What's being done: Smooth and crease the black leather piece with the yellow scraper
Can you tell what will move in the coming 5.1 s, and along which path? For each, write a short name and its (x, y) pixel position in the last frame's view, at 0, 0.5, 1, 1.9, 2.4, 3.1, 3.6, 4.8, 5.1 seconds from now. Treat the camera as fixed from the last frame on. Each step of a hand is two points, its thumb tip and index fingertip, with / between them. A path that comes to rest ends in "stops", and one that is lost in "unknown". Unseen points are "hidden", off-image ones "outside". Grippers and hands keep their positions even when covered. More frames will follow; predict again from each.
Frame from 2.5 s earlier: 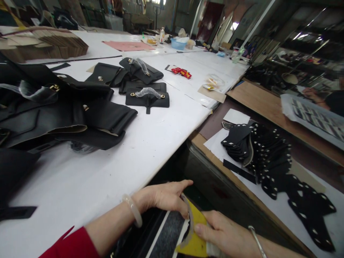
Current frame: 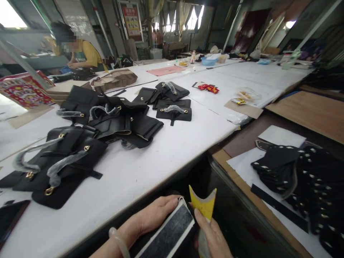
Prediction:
yellow scraper: (203, 214) (190, 200) (181, 189) (189, 195) (191, 195) (192, 200) (193, 202) (197, 216) (197, 222)
black leather bag with white-edged base: (168, 235) (169, 233) (166, 242) (168, 239) (170, 238) (169, 244) (171, 244) (168, 256) outside
left hand: (181, 198)/(189, 197) (180, 198)/(189, 203) (181, 202)/(186, 205) (177, 204)/(174, 179) (177, 203)/(183, 200) (178, 205)/(182, 205) (180, 204)/(185, 202) (183, 209)/(187, 211) (179, 206)/(183, 214)

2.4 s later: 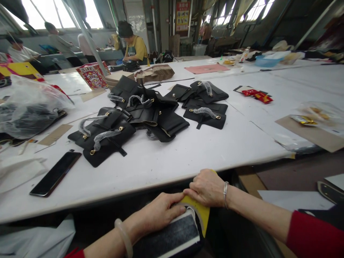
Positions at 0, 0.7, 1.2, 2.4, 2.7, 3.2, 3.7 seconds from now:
yellow scraper: (201, 209) (201, 214) (202, 217) (202, 233) (201, 239) (201, 243) (210, 217)
black leather bag with white-edged base: (169, 238) (167, 243) (169, 245) (164, 253) (155, 255) (149, 257) (151, 251)
left hand: (185, 210)/(191, 210) (185, 212)/(189, 214) (187, 212)/(193, 213) (190, 218)/(193, 223) (186, 213)/(188, 224) (185, 216)/(191, 211) (184, 215)/(192, 211)
right hand: (185, 190)/(198, 193) (185, 192)/(198, 197) (186, 194)/(199, 200) (190, 201)/(201, 213) (193, 206)/(202, 219) (195, 211)/(204, 224) (210, 209)/(196, 206)

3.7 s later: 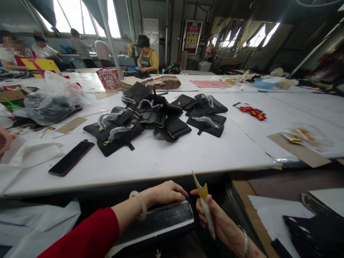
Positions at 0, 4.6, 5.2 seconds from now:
yellow scraper: (205, 203) (121, 209) (120, 209)
black leather bag with white-edged base: (153, 226) (139, 227) (123, 232)
left hand: (183, 200)/(190, 199) (93, 221)/(105, 212) (106, 230)/(109, 225)
right hand: (205, 194)/(193, 195) (104, 217)/(118, 201) (101, 223)/(114, 203)

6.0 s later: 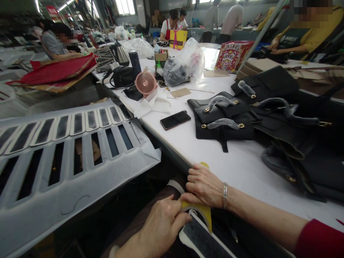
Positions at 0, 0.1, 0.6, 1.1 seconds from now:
yellow scraper: (203, 208) (203, 209) (205, 216) (206, 234)
black leather bag with white-edged base: (204, 240) (206, 241) (213, 251) outside
left hand: (190, 214)/(184, 224) (189, 214)/(183, 225) (189, 216)/(187, 225) (186, 207)/(195, 217)
right hand: (180, 197)/(194, 192) (181, 198)/(194, 193) (183, 200)/(196, 198) (189, 205)/(203, 213)

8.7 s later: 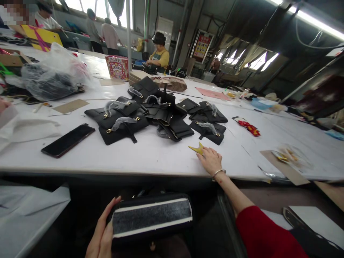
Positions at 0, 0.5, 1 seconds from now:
right hand: (198, 155)/(198, 151) (186, 194)/(180, 191) (184, 192)/(178, 189)

